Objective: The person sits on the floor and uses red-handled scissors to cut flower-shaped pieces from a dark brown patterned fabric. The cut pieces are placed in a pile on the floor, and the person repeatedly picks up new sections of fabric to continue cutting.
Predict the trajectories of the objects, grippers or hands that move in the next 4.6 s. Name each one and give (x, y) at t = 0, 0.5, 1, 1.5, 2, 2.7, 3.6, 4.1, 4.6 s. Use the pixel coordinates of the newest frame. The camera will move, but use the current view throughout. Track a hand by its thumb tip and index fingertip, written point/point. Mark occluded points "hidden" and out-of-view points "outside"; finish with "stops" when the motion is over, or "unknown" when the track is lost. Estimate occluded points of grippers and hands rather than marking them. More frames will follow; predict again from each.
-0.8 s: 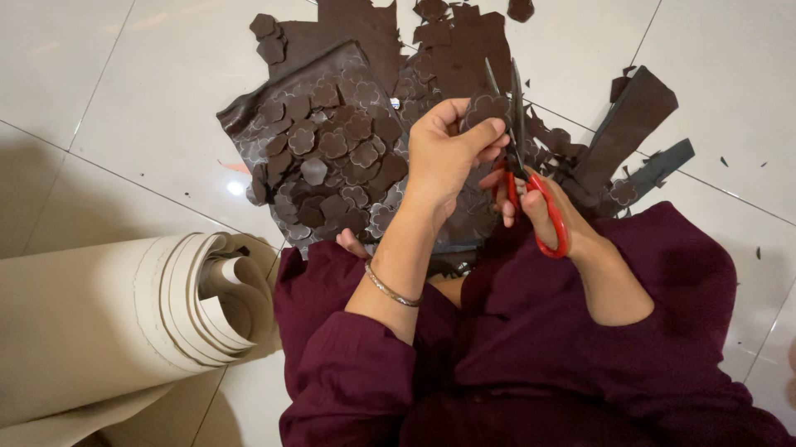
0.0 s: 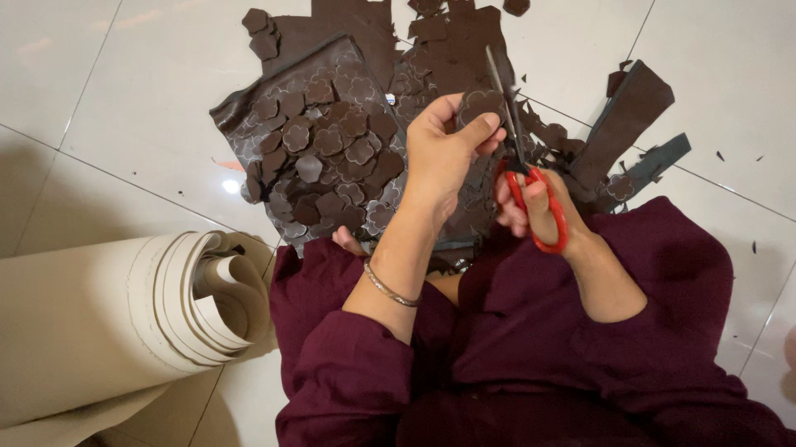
left hand: (492, 116)/(486, 101) (490, 113)/(485, 110) (496, 114)/(490, 113) (486, 111)/(485, 109) (479, 106)/(476, 103) (484, 104)/(480, 100) (497, 120)/(495, 108) (503, 122)/(501, 112) (491, 116)/(489, 108)
right hand: (546, 190)/(506, 202) (548, 191)/(489, 177) (548, 191)/(489, 178) (563, 193)/(510, 195) (565, 197)/(520, 207) (564, 193)/(518, 208) (551, 197)/(494, 174) (558, 197)/(496, 178) (567, 193)/(518, 198)

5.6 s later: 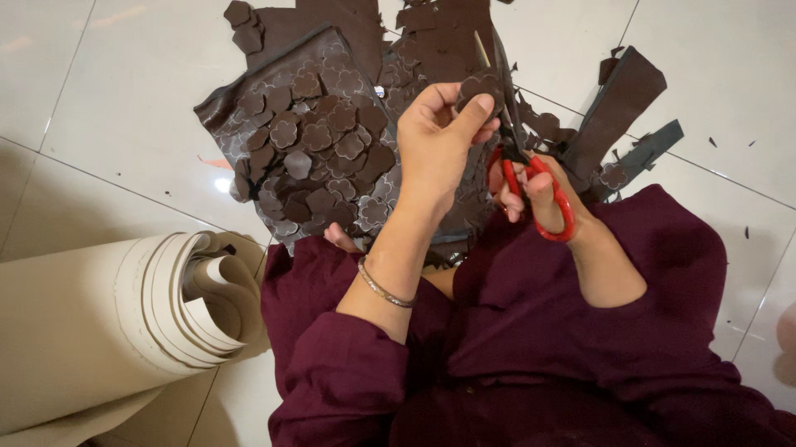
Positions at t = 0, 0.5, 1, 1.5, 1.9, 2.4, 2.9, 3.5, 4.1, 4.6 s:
red-handled scissors: (516, 147) (515, 145) (518, 141) (519, 146) (517, 145) (520, 149) (525, 149) (525, 135) (577, 113) (575, 108)
left hand: (484, 97)/(481, 92) (487, 96)/(484, 92) (479, 99)/(477, 93) (487, 110)/(485, 112) (493, 108)/(490, 110) (493, 111)/(488, 116) (489, 110)/(479, 119) (481, 102)/(480, 110) (364, 110)/(360, 108) (443, 157)/(463, 111)
right hand: (555, 184)/(508, 191) (553, 183)/(511, 198) (552, 169)/(501, 181) (551, 186)/(495, 176) (555, 187)/(490, 176) (564, 188)/(500, 189) (572, 186)/(516, 194) (565, 164)/(505, 179) (625, 110)/(530, 136) (615, 105)/(527, 134)

